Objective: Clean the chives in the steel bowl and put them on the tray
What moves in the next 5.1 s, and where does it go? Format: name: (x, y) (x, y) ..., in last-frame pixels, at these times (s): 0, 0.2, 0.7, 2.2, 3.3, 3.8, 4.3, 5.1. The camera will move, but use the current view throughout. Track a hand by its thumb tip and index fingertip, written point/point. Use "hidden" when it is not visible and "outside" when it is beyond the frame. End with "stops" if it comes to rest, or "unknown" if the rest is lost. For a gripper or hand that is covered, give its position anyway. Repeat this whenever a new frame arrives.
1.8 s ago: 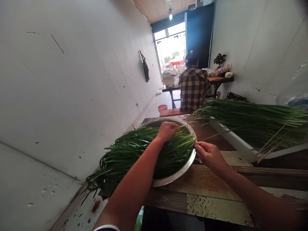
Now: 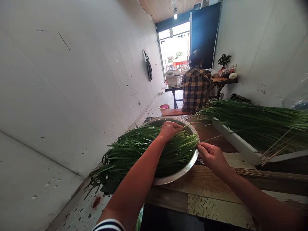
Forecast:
bunch of green chives on a bamboo skewer: (186, 142) (186, 142) (189, 136) (188, 138) (189, 139) (190, 139) (186, 139) (187, 139)
left hand: (182, 130)/(183, 128) (183, 131)/(185, 130) (189, 139)/(189, 134) (177, 129)/(178, 129) (186, 125)/(187, 124) (188, 131)/(192, 131) (172, 130)/(175, 129) (184, 127)/(187, 126)
right hand: (196, 145)/(193, 149) (196, 145)/(193, 148) (203, 143)/(198, 139) (199, 140)/(195, 139) (199, 140)/(195, 141) (199, 141)/(194, 141) stops

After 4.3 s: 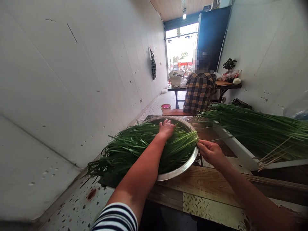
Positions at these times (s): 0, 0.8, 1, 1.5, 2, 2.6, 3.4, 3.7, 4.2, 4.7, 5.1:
left hand: (172, 129)/(175, 129) (185, 127)/(187, 126) (184, 127)/(186, 126) (183, 127)/(185, 127) (183, 129)/(186, 127) (175, 129)/(176, 128) (175, 133)/(176, 132) (180, 127)/(182, 127) (184, 126)/(186, 125) stops

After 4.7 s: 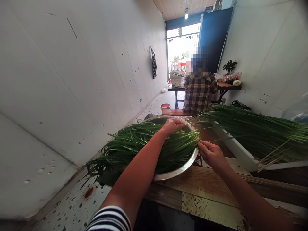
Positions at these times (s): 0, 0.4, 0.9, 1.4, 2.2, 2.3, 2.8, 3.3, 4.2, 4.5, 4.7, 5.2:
left hand: (183, 126)/(185, 125) (184, 126)/(186, 126) (183, 126)/(185, 126) (183, 127)/(186, 126) (184, 129)/(187, 128) (174, 124)/(176, 123) (171, 128)/(173, 128) (184, 126)/(185, 126) (185, 128)/(186, 126) (185, 128)/(186, 126) (186, 128)/(187, 127) (172, 127)/(176, 125)

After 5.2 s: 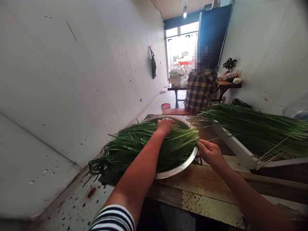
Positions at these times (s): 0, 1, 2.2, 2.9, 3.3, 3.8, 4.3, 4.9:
left hand: (172, 126)/(176, 125) (172, 130)/(173, 129) (185, 126)/(186, 125) (186, 127)/(186, 125) (187, 130)/(189, 129) (171, 129)/(172, 128) (171, 127)/(174, 126) (183, 127)/(185, 125)
right hand: (196, 142)/(192, 144) (196, 143)/(192, 145) (196, 142)/(192, 144) (196, 142)/(198, 149) (196, 141)/(196, 147) (196, 142)/(195, 149) (196, 142)/(194, 149) (196, 142)/(193, 145)

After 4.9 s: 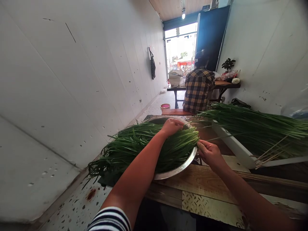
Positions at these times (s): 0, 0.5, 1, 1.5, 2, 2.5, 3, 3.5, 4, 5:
left hand: (182, 127)/(184, 125) (182, 128)/(184, 125) (183, 128)/(185, 126) (185, 130)/(189, 129) (170, 130)/(170, 128) (170, 126)/(171, 126) (183, 124)/(185, 124) stops
right hand: (196, 142)/(192, 145) (196, 142)/(194, 147) (195, 142)/(198, 149) (197, 141)/(198, 147) (196, 142)/(195, 148) (196, 143)/(196, 150) (196, 142)/(196, 148) (196, 142)/(195, 147) (195, 142)/(197, 149) (196, 141)/(198, 149)

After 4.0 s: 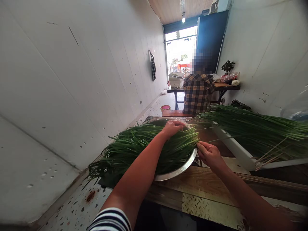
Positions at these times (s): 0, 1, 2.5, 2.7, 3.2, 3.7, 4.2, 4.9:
left hand: (184, 127)/(186, 126) (186, 126)/(187, 125) (187, 127)/(187, 127) (186, 127)/(187, 127) (187, 127)/(187, 128) (187, 127)/(188, 128) (183, 130)/(186, 128) (172, 133)/(174, 132)

